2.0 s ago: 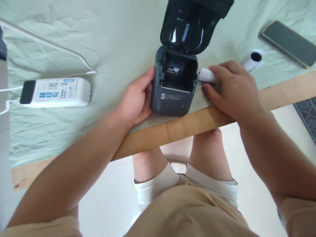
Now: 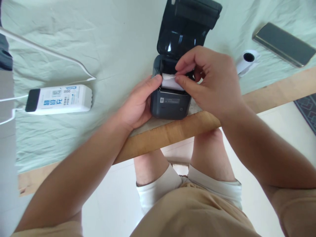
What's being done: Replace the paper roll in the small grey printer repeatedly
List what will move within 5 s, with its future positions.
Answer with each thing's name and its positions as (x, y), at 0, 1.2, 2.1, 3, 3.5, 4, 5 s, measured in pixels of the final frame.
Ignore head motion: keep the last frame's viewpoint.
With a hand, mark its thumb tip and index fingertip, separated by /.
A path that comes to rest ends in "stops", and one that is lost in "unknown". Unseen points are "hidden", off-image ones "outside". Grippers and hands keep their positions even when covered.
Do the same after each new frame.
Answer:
small grey printer: (171, 89) (173, 83) (172, 86) (173, 82) (173, 88) stops
thick white paper roll with small core: (171, 82) hidden hidden (175, 83) (175, 85) (219, 72) (204, 78)
thin white paper roll with wide black core: (245, 63) (245, 63) (245, 63) (245, 63) (245, 63) (245, 63) (256, 46)
left hand: (170, 68)/(175, 79) (176, 100)/(166, 75) (154, 70)/(167, 69) (151, 72)/(164, 78) (161, 66)/(177, 76) (156, 70)/(175, 78) (162, 67)/(173, 79)

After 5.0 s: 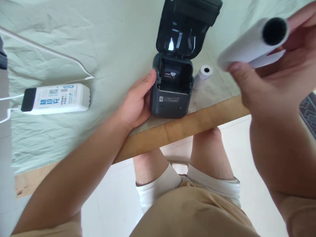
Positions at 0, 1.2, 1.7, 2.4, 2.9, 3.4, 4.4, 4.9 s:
thin white paper roll with wide black core: (254, 43) (179, 79) (218, 62) (179, 68) (173, 84) (172, 85) hidden hidden
left hand: (161, 65)/(172, 77) (171, 80)/(168, 74) (166, 78)/(169, 76) (170, 81)/(169, 73) (164, 74)/(168, 77) (173, 97)/(165, 76) (155, 67)/(166, 78) (150, 75)/(154, 83)
right hand: (222, 73)/(252, 33) (185, 82)/(173, 70) (215, 70)/(219, 57) (179, 77)/(178, 69) (183, 90)/(181, 97) unknown

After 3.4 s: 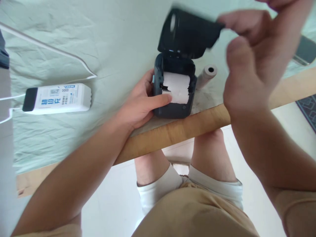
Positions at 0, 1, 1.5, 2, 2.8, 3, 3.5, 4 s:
thin white paper roll with wide black core: (176, 86) hidden hidden (179, 87) (246, 67) (237, 69) (246, 67) (246, 67)
left hand: (177, 97)/(169, 75) (159, 66)/(171, 77) (153, 75)/(157, 83) (160, 69)/(176, 77) (162, 67)/(173, 80) (158, 70)/(171, 80) (156, 72)/(172, 82) (161, 67)/(175, 78)

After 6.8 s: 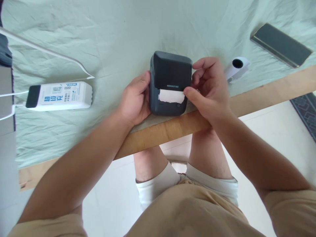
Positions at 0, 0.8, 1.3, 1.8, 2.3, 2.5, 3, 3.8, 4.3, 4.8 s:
thick white paper roll with small core: hidden (173, 84) (220, 78) (203, 80) (208, 73) stops
thin white paper roll with wide black core: (235, 68) (235, 68) (235, 68) (235, 68) (236, 66) (222, 62) (170, 82) hidden hidden hidden
left hand: (155, 67)/(162, 75) (159, 62)/(172, 73) (160, 65)/(173, 73) (161, 60)/(171, 76) (146, 66)/(173, 73) (161, 63)/(173, 76) (165, 71)/(167, 79) (172, 81)/(165, 74) (174, 79)/(171, 79) (173, 77)/(172, 79)
right hand: (182, 89)/(189, 70) (177, 86)/(168, 65) (216, 82)/(212, 73) (198, 91)/(209, 66) (208, 76)/(207, 48) (185, 82)/(183, 51) (175, 86)/(175, 92) (191, 85)/(199, 97) (185, 90)/(198, 98) (185, 91)/(197, 96)

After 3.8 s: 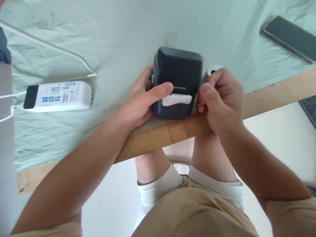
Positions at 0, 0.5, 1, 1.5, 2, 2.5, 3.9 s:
small grey printer: (177, 83) (178, 86) (178, 86) (177, 82) (177, 85) (177, 81) (164, 101)
left hand: (177, 80)/(169, 72) (180, 78)/(175, 78) (179, 75)/(177, 78) (179, 70)/(178, 77) (177, 74)/(174, 76) (154, 63)/(171, 70) (131, 83)/(154, 86)
right hand: (199, 84)/(206, 97) (192, 90)/(204, 98) (192, 90)/(203, 96) (182, 87)/(200, 96) (186, 89)/(201, 99) (187, 91)/(208, 97) (184, 103)/(207, 84)

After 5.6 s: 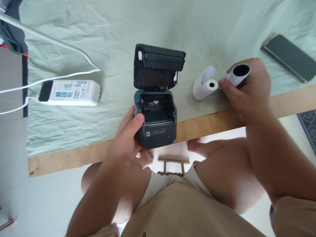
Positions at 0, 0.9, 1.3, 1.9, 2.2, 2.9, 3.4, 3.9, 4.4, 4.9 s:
thick white paper roll with small core: (205, 88) (194, 96) (199, 94) (201, 89) (167, 106) (158, 117) hidden hidden hidden hidden
thin white paper roll with wide black core: (238, 74) (227, 81) stops
left hand: (145, 108)/(149, 110) (145, 109)/(149, 106) (144, 111)/(150, 105) (146, 107)/(150, 106) (146, 107)/(151, 105) (162, 130)/(146, 101) (156, 120)/(146, 101) (154, 116)/(146, 100) (135, 101)/(144, 106) (133, 101)/(146, 105)
right hand: (218, 80)/(222, 79) (194, 102)/(187, 88) (195, 100)/(191, 81) (194, 99)/(195, 77) (175, 108)/(170, 109) (172, 109)/(172, 78) (169, 119)/(164, 92) (165, 119)/(164, 91) (166, 122)/(168, 93) (182, 107)/(182, 108)

